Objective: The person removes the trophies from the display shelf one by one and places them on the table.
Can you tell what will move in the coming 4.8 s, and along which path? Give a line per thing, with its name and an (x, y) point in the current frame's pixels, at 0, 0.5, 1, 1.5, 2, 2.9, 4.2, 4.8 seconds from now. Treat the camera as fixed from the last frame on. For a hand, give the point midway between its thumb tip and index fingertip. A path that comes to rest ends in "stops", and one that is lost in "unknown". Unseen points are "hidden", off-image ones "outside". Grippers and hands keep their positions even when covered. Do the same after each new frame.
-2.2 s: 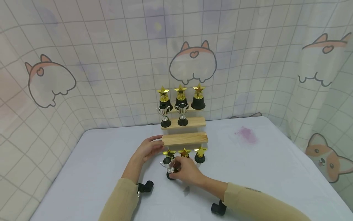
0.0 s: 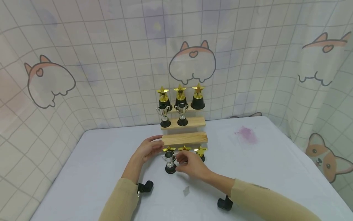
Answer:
silver cup trophy: (182, 114) (182, 114) (182, 114) (182, 114) (182, 114) (181, 115) (182, 119) (183, 128)
right hand: (176, 162) (180, 156) (184, 140) (187, 123) (184, 117) (180, 118) (181, 123) (182, 131)

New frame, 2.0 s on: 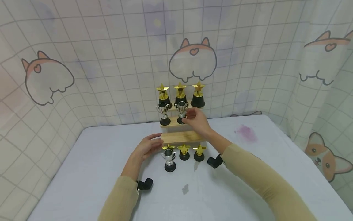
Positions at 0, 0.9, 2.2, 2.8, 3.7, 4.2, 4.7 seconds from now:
silver cup trophy: (181, 112) (181, 113) (182, 118) (183, 126) (186, 142) (187, 153) (187, 162)
right hand: (184, 115) (180, 116) (181, 121) (182, 129) (184, 145) (185, 156) (185, 163)

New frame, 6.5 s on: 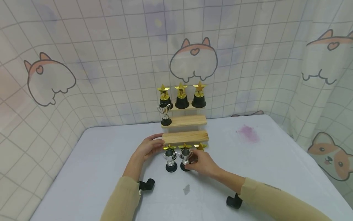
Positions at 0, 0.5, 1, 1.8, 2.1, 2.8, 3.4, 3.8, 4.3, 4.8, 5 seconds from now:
right hand: (185, 160) (191, 158) (197, 154) (188, 136) (183, 130) (172, 119) (168, 117) stops

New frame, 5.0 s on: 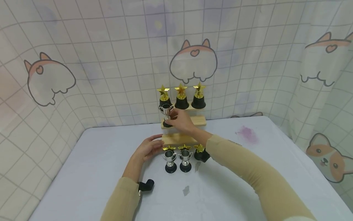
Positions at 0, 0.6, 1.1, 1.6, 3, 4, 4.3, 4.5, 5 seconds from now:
silver cup trophy: (167, 115) (171, 117) (177, 121) (185, 124) (204, 143) (204, 157) (203, 159) stops
right hand: (167, 118) (170, 120) (177, 123) (185, 127) (203, 145) (202, 158) stops

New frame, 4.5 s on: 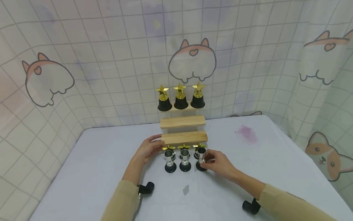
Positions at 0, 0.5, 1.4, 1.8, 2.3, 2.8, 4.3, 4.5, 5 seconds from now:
right hand: (200, 160) (200, 160) (208, 151) (210, 138) (207, 123) (204, 112) (196, 95) stops

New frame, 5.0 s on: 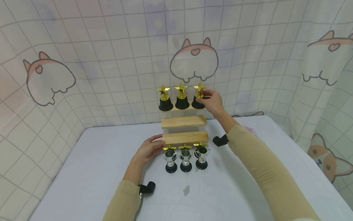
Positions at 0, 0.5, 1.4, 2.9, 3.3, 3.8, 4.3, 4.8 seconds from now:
large gold star trophy: (199, 96) (200, 98) (201, 109) (198, 148) (194, 159) (186, 172) (179, 181) (177, 181)
right hand: (198, 96) (199, 98) (201, 109) (197, 145) (193, 154) (185, 167) (178, 176) (176, 176)

